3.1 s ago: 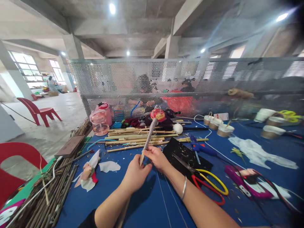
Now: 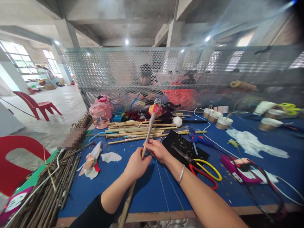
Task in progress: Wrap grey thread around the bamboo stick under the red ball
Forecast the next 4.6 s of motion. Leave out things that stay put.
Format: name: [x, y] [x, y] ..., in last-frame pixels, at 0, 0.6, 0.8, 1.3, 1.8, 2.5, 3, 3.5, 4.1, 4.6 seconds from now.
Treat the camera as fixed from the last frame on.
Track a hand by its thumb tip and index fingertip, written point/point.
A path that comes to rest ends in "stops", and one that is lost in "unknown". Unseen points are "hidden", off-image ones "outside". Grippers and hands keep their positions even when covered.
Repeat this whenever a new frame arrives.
left hand: [152, 156]/[147, 155] [151, 157]/[147, 157] [152, 157]/[146, 156] [152, 158]/[145, 155] [150, 150]/[145, 155] [149, 147]/[151, 153] [149, 148]/[151, 153] [148, 146]/[148, 152] [148, 148]/[148, 152] [150, 149]/[149, 153]

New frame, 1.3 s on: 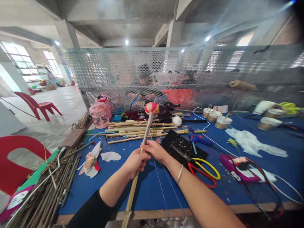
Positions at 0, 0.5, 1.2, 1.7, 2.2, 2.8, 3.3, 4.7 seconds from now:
left hand: [151, 156]/[144, 154] [149, 149]/[144, 154] [147, 146]/[149, 152] [148, 146]/[149, 151] [147, 145]/[147, 151] [147, 147]/[147, 151] [149, 148]/[148, 152] [149, 149]/[150, 154]
right hand: [141, 146]/[141, 148] [144, 144]/[143, 145] stops

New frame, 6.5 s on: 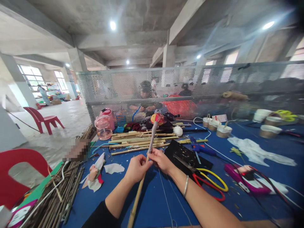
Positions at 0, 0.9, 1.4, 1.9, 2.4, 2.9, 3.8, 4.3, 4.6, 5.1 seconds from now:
bamboo stick with red and yellow ball: [146, 165] [147, 165] [146, 168] [146, 168] [147, 170] [145, 171] [146, 172] [146, 174] [148, 174] [151, 173]
grey thread: [165, 194] [165, 194] [166, 196] [165, 197] [165, 202] [165, 202] [166, 206] [167, 211] stops

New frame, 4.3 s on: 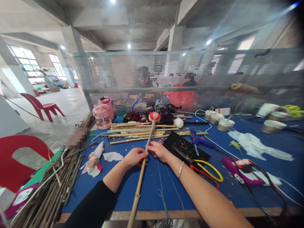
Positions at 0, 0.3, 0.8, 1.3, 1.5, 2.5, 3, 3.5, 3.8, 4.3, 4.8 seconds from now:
grey thread: [162, 196] [163, 197] [163, 198] [162, 197] [163, 198] [165, 214] [166, 216] [166, 214] [166, 214] [167, 217] [166, 219]
left hand: [151, 153]/[147, 157] [152, 153]/[148, 157] [153, 154]/[148, 157] [153, 156]/[149, 158] [151, 158]/[148, 158] [147, 147]/[144, 152] [148, 145]/[150, 152] [149, 147]/[151, 151] [151, 148]/[147, 152] [151, 149]/[149, 154] [150, 147]/[149, 153]

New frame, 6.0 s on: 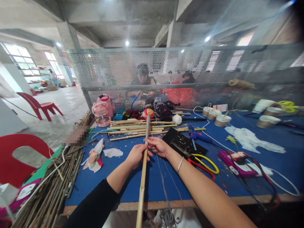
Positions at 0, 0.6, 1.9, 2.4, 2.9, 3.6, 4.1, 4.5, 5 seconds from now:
bamboo stick with red and yellow ball: [145, 160] [144, 160] [133, 157] [124, 151] [124, 160] [143, 169] stops
grey thread: [167, 212] [167, 211] [172, 201] [186, 215] outside outside [123, 200] outside [166, 206]
left hand: [149, 143]/[150, 149] [150, 146]/[146, 151] [141, 138]/[138, 139] [129, 129]/[132, 130] [134, 137]/[131, 136] [162, 185]/[171, 188] [86, 169]/[100, 173] [118, 160]/[145, 182] [114, 162]/[130, 170]
right hand: [146, 141]/[145, 142] [145, 142]/[146, 143] [154, 153]/[156, 155] unknown

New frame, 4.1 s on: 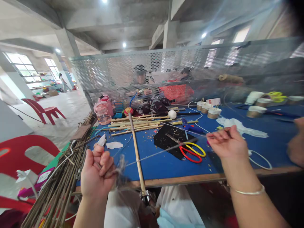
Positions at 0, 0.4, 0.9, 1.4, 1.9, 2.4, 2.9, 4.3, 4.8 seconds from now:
bamboo stick with red and yellow ball: [136, 148] [136, 148] [136, 148] [136, 148] [125, 144] [130, 149] stops
grey thread: [122, 170] [150, 194] [154, 174] [156, 164] [151, 168] [144, 161] [163, 173] [190, 180] [208, 188]
left hand: [93, 150]/[104, 151] [116, 137]/[134, 148] [114, 145]/[126, 149] [110, 136]/[125, 140] [139, 147]/[141, 156] [126, 133]/[133, 134] [145, 144]/[145, 141] [158, 192]/[167, 188] [172, 189]/[177, 179]
right hand: [224, 124]/[220, 134] outside/[145, 201] [183, 181]/[177, 163] [289, 141]/[273, 146] [234, 121]/[229, 131] [150, 188]/[147, 172] [159, 165]/[160, 164] unknown

